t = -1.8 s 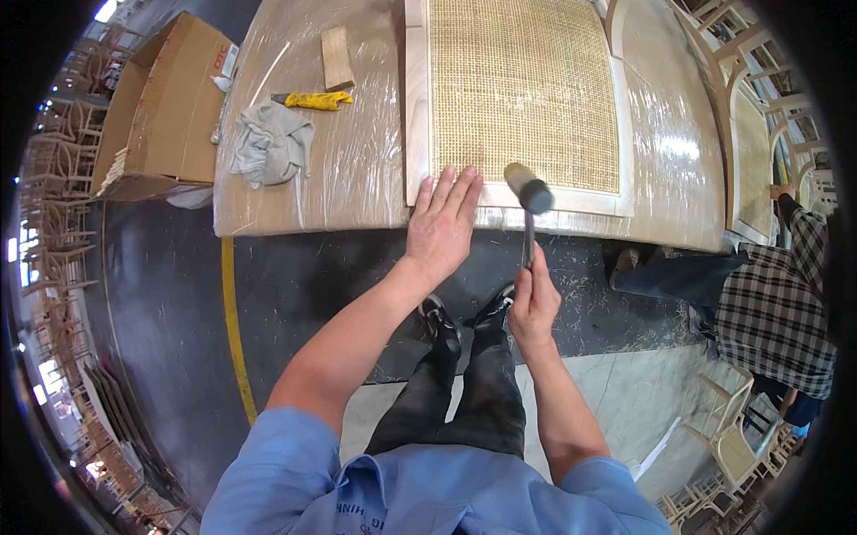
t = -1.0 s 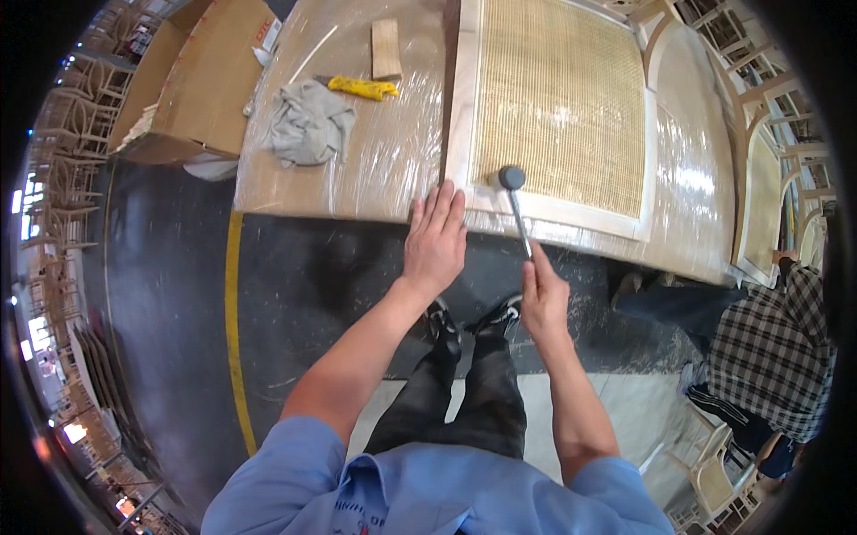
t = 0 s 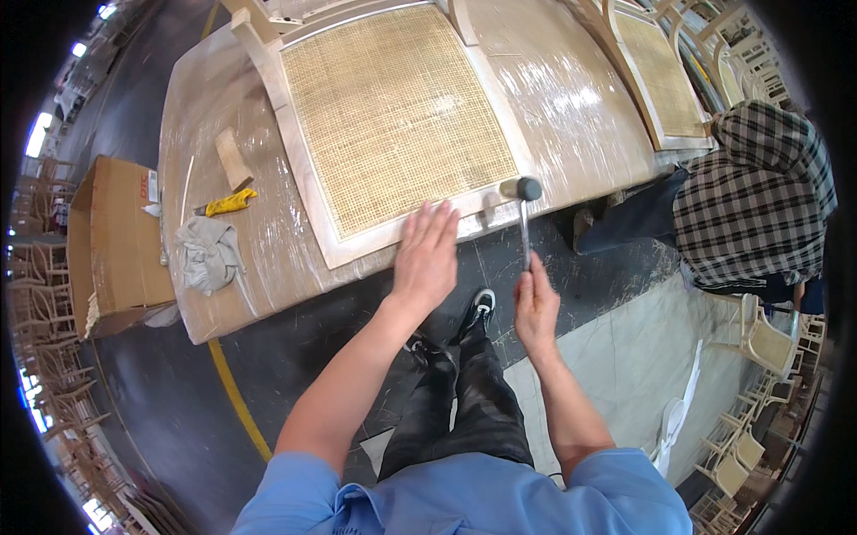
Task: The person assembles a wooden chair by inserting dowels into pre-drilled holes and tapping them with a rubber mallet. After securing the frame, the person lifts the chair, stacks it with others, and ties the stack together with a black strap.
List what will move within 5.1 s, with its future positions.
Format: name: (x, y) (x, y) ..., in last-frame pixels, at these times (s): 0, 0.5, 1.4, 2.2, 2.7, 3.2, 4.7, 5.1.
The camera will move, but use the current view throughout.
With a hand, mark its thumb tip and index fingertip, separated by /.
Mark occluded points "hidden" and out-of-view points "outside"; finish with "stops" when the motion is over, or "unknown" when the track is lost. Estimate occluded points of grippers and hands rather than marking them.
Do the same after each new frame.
rubber mallet: (524, 214) (522, 208) (600, 174) (506, 215) (527, 253) (494, 306) (348, 265) (397, 217)
wooden block: (233, 159) (233, 159) (233, 159) (233, 159) (233, 159) (240, 160) (309, 230) (320, 236)
left hand: (450, 246)/(453, 210) (460, 241)/(468, 201) (473, 241)/(461, 199) (480, 253)/(465, 208) (376, 297)/(366, 283) (245, 144)/(215, 146) (340, 239)/(311, 209) (342, 246)/(314, 216)
right hand: (524, 274)/(529, 252) (526, 258)/(532, 230) (574, 239)/(584, 213) (533, 261)/(527, 237) (552, 290)/(546, 269) (501, 357)/(503, 337) (416, 318)/(399, 279) (450, 283)/(440, 249)

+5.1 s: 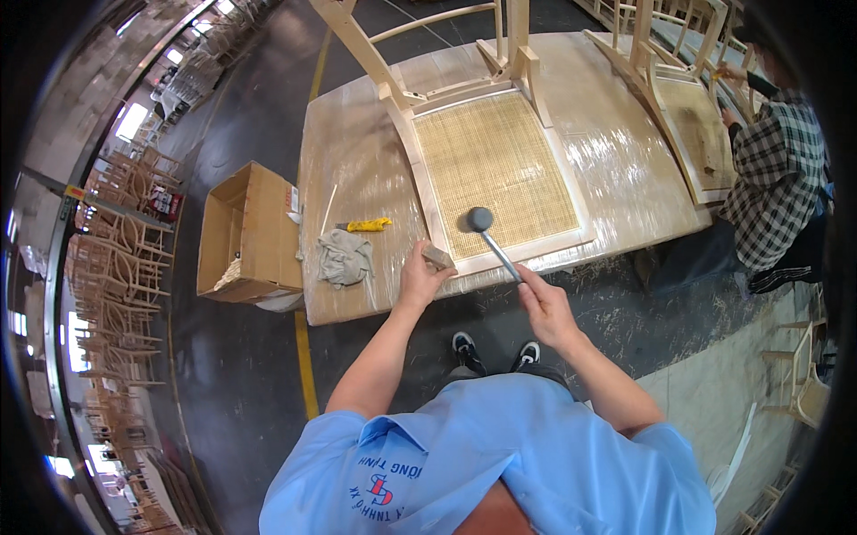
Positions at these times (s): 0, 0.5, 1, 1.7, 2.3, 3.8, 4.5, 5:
rubber mallet: (491, 243) (540, 268) (467, 284) (493, 269) (515, 261) (583, 237) (635, 241) (599, 268)
wooden block: (437, 257) (444, 261) (449, 263) (476, 255) (498, 250) (559, 230) (576, 222) (502, 213)
left hand: (450, 267)/(433, 243) (447, 267)/(443, 253) (447, 268)/(443, 255) (465, 265)/(464, 252) (496, 256)/(491, 246) (554, 231)/(550, 223) (578, 231)/(572, 222) (510, 221)/(485, 203)
right hand: (521, 287)/(516, 266) (558, 312)/(556, 296) (508, 321)/(501, 292) (521, 312)/(520, 286) (541, 311)/(542, 282) (596, 291)/(603, 263) (635, 283)/(643, 255) (612, 314)/(612, 290)

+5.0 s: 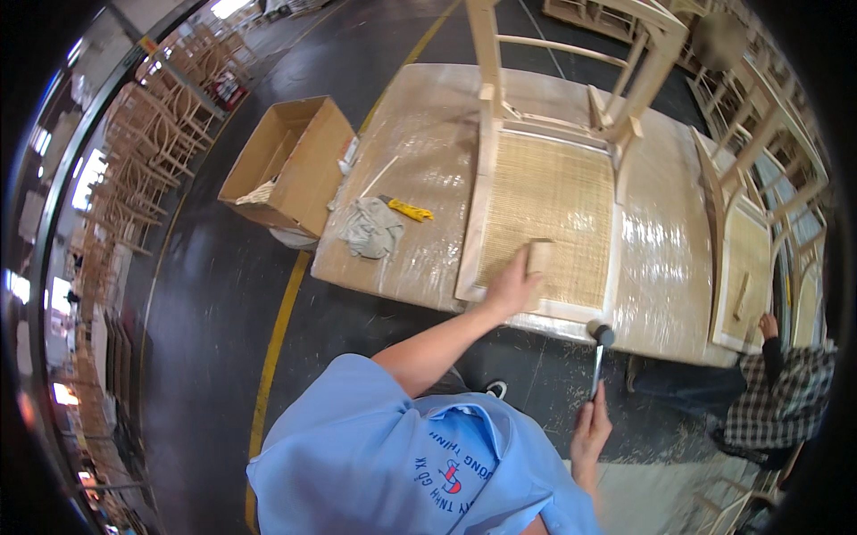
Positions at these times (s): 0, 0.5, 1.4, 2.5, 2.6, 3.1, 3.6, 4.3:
rubber mallet: (599, 357) (468, 252) (441, 209) stops
wooden block: (538, 263) (434, 232) stops
grey rag: (371, 227) (371, 224) (535, 296) (408, 277) (381, 265) (371, 233) (386, 224) (386, 224)
left hand: (541, 274)/(527, 245) (400, 230)/(386, 207) (436, 308)/(468, 278) (391, 261)/(410, 260) (380, 236)/(404, 244) (347, 211)/(353, 208) (226, 179)/(228, 179) (262, 198)/(263, 193)
right hand: (589, 403)/(600, 382) (468, 292)/(477, 273) (536, 296)/(549, 295) (402, 288)/(416, 262) (373, 260)/(390, 222) (408, 273)/(408, 257) (478, 299)/(480, 291) (442, 296)/(446, 289)

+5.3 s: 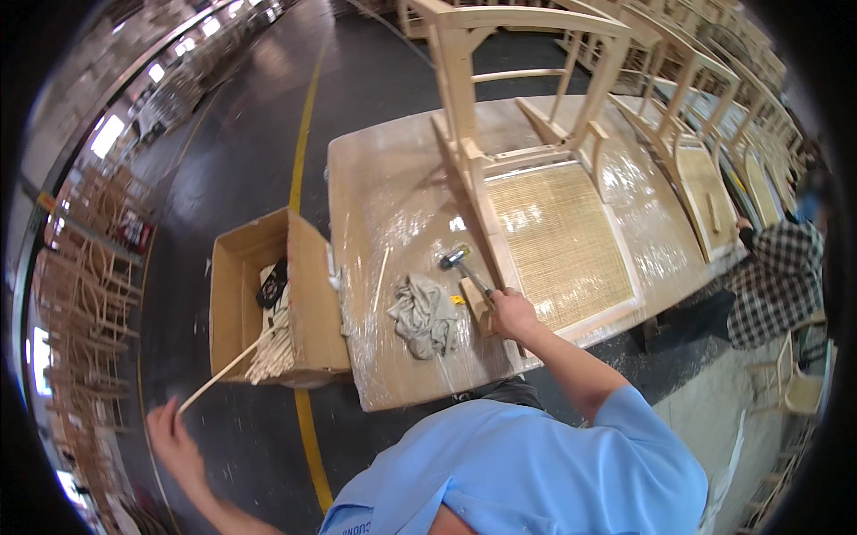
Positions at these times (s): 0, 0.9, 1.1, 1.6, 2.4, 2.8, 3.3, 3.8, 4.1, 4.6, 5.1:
rubber mallet: (471, 277) (604, 255) (644, 234) (634, 221) stops
long thin wooden strip: (225, 370) (440, 271) (477, 251) (531, 237) (575, 176) (535, 172) stops
left hand: (176, 418)/(172, 400) (354, 313)/(355, 303) (405, 295)/(403, 285) (474, 274)/(469, 265) (588, 188)/(596, 182) (541, 175)/(550, 169) (543, 175)/(554, 171) stops
right hand: (493, 309)/(494, 297) (610, 298)/(614, 282) (646, 267)/(651, 255) (623, 231)/(619, 223) (636, 200)/(631, 193) (611, 225)/(609, 219) (609, 220)/(607, 214) (607, 219)/(605, 215) (603, 219)/(605, 214) (581, 198)/(585, 182) (570, 184)/(577, 175)

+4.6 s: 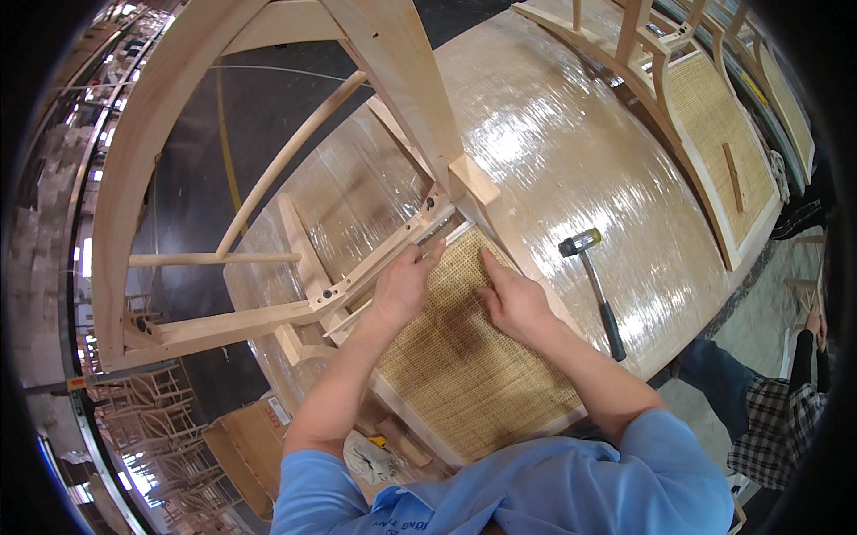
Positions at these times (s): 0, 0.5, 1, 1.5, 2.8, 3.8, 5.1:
rubber mallet: (593, 280) (593, 280) (593, 280) (593, 280) (593, 280) (593, 280) (401, 324)
long thin wooden strip: (399, 280) (400, 279) (395, 286) (395, 289) (408, 273) stops
left hand: (415, 276)/(442, 242) (418, 272)/(446, 240) (423, 277)/(444, 241) (423, 278)/(445, 242) (384, 297)/(383, 292) (387, 306)/(379, 291) (361, 358)/(345, 354)
right hand: (486, 288)/(489, 248) (463, 266)/(478, 227) (461, 257)/(474, 226) (465, 258)/(473, 228) (483, 230)/(485, 214) (486, 237)/(486, 213) (458, 346)/(448, 325)

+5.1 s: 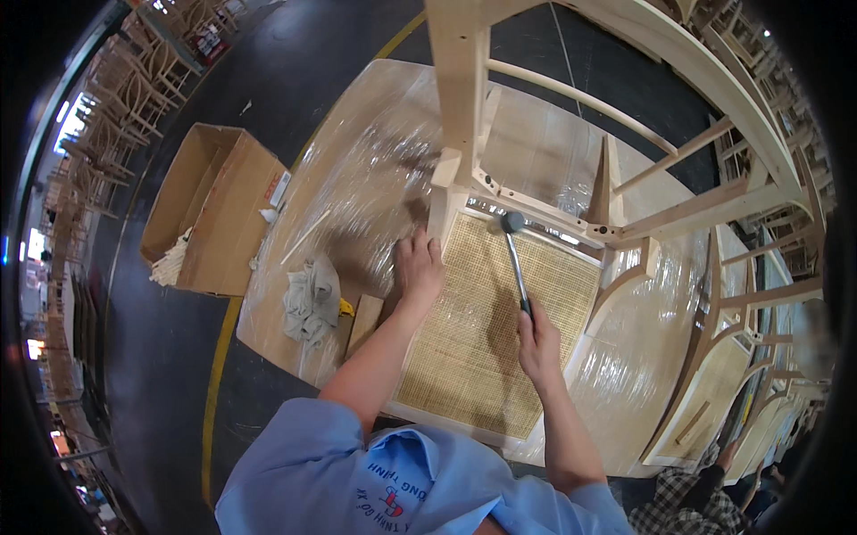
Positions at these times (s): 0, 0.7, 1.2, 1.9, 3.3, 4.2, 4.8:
rubber mallet: (516, 261) (501, 234) (615, 302) (599, 292) (556, 275) (567, 263) (558, 250)
left hand: (434, 240)/(422, 222) (438, 246)/(425, 224) (540, 264)/(549, 233) (541, 270)/(552, 239) (530, 261)/(539, 229) (499, 246)/(496, 213) (497, 244)/(495, 211)
right hand: (525, 316)/(528, 297) (512, 288)/(517, 268) (587, 345)/(596, 331) (577, 338)/(591, 323) (548, 327)/(559, 309) (547, 311)/(561, 287) (543, 306)/(555, 282)

